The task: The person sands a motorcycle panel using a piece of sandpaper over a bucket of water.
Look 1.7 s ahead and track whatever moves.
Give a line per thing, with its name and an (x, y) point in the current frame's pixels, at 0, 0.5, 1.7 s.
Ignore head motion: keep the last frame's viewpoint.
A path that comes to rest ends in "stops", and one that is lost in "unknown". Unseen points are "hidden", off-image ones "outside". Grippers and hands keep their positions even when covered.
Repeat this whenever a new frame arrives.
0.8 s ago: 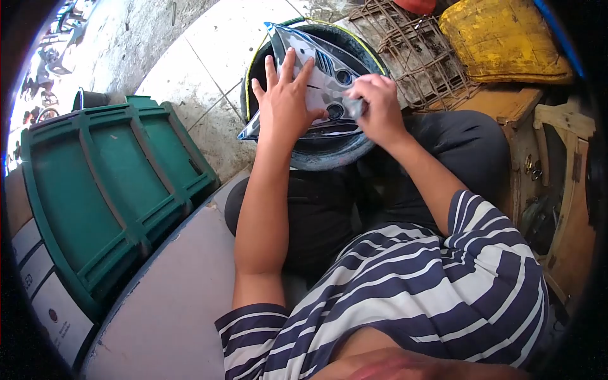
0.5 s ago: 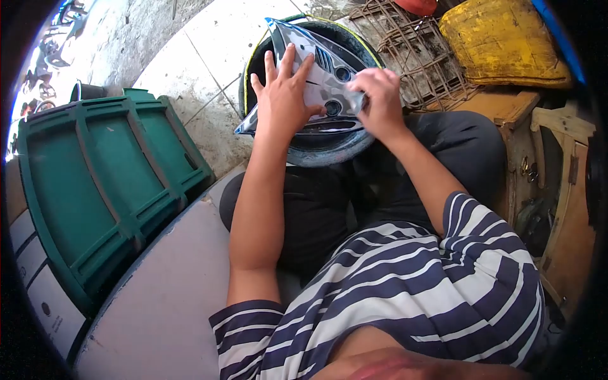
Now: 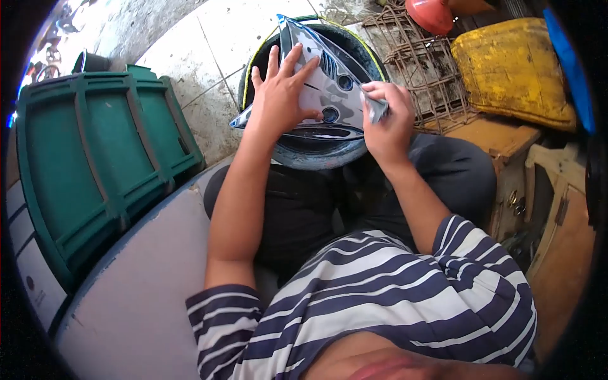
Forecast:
folded grey sandpaper: (377, 108) (381, 111) (363, 108)

